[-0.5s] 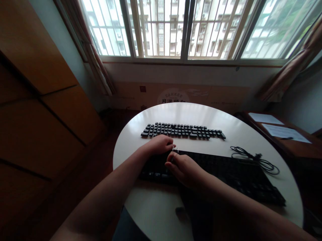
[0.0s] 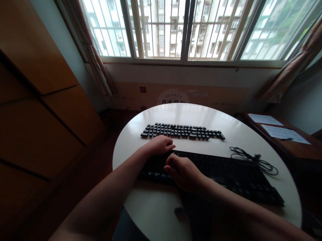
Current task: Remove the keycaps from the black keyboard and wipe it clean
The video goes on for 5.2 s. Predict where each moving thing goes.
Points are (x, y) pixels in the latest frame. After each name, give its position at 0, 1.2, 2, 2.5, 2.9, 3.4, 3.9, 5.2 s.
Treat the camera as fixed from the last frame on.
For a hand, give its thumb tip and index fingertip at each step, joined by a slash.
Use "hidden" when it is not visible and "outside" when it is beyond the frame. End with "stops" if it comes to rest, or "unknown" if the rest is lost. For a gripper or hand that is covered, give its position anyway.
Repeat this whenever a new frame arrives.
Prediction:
wire keycap puller: (173, 158) (187, 141) (189, 137) (188, 139) (187, 140) (187, 141) (180, 151) (179, 150)
black keycap: hidden (178, 142) (156, 128) (157, 136) (155, 135) (159, 135) stops
left hand: (175, 147)/(168, 150) (179, 147)/(179, 146) (159, 129)/(161, 127) (158, 138)/(162, 136) (157, 137)/(161, 135) (162, 133)/(165, 130) (177, 149)/(176, 148) (177, 150)/(174, 151)
right hand: (166, 166)/(169, 168) (181, 143)/(181, 144) (184, 140)/(185, 142) (183, 142)/(185, 144) (183, 143)/(185, 144) (182, 143)/(184, 146) (172, 160)/(177, 163) (172, 156)/(173, 160)

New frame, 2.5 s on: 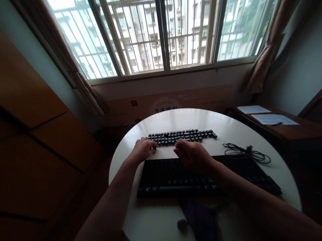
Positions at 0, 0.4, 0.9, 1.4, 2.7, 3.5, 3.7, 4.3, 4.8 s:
wire keycap puller: (179, 147) (178, 147) (178, 149) (173, 160) (173, 159) (168, 177) (171, 168) (179, 147) (180, 148)
left hand: (154, 150)/(157, 147) (153, 149)/(157, 146) (155, 144)/(158, 141) (173, 157)/(172, 157) (173, 158)/(170, 160) (174, 158)/(170, 160) (174, 158)/(170, 160) (175, 153)/(173, 155) (175, 157)/(174, 154)
right hand: (174, 151)/(177, 151) (174, 151)/(177, 152) (174, 152)/(177, 154) (166, 171)/(172, 174) (167, 167)/(169, 171) (165, 187)/(171, 187) (165, 181)/(170, 183) (175, 151)/(177, 153) (176, 152)/(177, 152)

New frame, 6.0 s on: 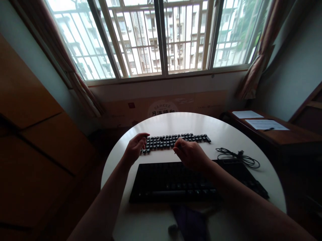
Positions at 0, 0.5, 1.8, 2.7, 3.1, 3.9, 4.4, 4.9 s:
wire keycap puller: (178, 146) (176, 148) (174, 154) (173, 156) (168, 163) (167, 169) (169, 165) (173, 166)
black keycap: (144, 142) (147, 140) (150, 150) stops
left hand: (147, 139)/(150, 136) (153, 140)/(154, 136) (151, 154)/(155, 150) (155, 145)/(153, 146) (168, 161)/(162, 163) (172, 161)/(163, 165) stops
right hand: (174, 149)/(176, 150) (173, 151)/(175, 153) (170, 156)/(173, 157) (170, 157)/(172, 159) (163, 172)/(169, 175) (163, 180)/(170, 181) (165, 174)/(170, 177) (169, 175)/(170, 179)

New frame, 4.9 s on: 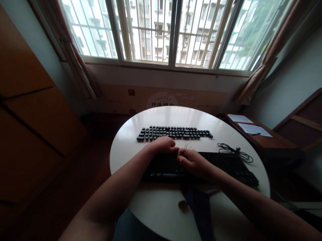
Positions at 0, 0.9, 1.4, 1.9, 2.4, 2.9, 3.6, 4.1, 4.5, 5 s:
wire keycap puller: (184, 152) (184, 167) (195, 153) (203, 146) (199, 149) (200, 145) (207, 138) (203, 141) stops
black keycap: hidden hidden (180, 161) (187, 147) (186, 146) (186, 143) (167, 117) (163, 133) (162, 136) (161, 136)
left hand: (178, 150)/(170, 152) (179, 150)/(170, 152) (179, 149)/(170, 151) (187, 152)/(190, 148) (188, 151)/(190, 148) (186, 146)/(188, 142) (170, 120)/(168, 117) (165, 135)/(166, 134) (163, 139)/(165, 138) (162, 139)/(163, 137)
right hand: (179, 159)/(180, 162) (179, 169)/(180, 172) (190, 150)/(191, 157) (196, 145)/(195, 149) (194, 147)/(194, 151) (196, 142)/(194, 146) (203, 137)/(201, 140) (198, 139)/(197, 143) stops

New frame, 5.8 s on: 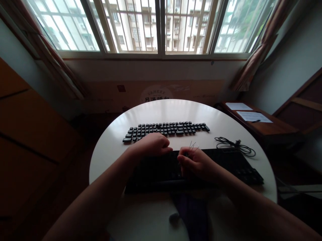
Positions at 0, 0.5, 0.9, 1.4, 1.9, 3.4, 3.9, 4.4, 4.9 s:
wire keycap puller: (188, 154) (185, 156) (185, 162) (189, 163) (197, 146) (200, 146) stops
black keycap: hidden hidden hidden (177, 173) (181, 156) (154, 130) (155, 138) (154, 138) (153, 137)
left hand: (171, 149)/(161, 152) (175, 161)/(165, 159) (174, 161)/(165, 159) (174, 162)/(165, 158) (176, 157)/(176, 153) (156, 131)/(159, 131) (154, 139)/(159, 139) stops
right hand: (176, 158)/(181, 162) (173, 160)/(180, 169) (172, 169)/(179, 176) (178, 161)/(185, 172) (185, 146)/(190, 157) (190, 142)/(193, 151) (190, 141)/(194, 151) (191, 141)/(195, 151) (190, 143)/(195, 153)

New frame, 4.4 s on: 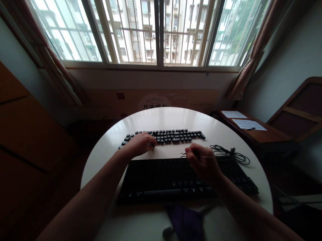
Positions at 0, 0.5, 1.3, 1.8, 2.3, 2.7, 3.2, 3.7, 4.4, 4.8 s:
wire keycap puller: (195, 155) (195, 155) (184, 163) (182, 173) (181, 180) (184, 172) (190, 161) (189, 160) (197, 156) (196, 155)
black keycap: hidden hidden hidden hidden hidden (175, 182) (176, 163) (175, 159) (166, 142) (153, 137)
left hand: (151, 147)/(156, 147) (151, 145)/(155, 145) (170, 169)/(161, 166) (169, 170)/(162, 166) (170, 170)/(161, 165) (170, 169)/(161, 165) (172, 166)/(171, 161) (176, 166)/(178, 163) (166, 145)/(169, 143) (156, 139)/(157, 136)
right hand: (186, 150)/(190, 160) (185, 151)/(191, 162) (173, 166)/(179, 178) (170, 178)/(182, 187) (169, 186)/(184, 191) (176, 169)/(185, 181) (179, 160)/(189, 171) (179, 159)/(184, 168) (186, 151)/(192, 162) (185, 150)/(192, 162)

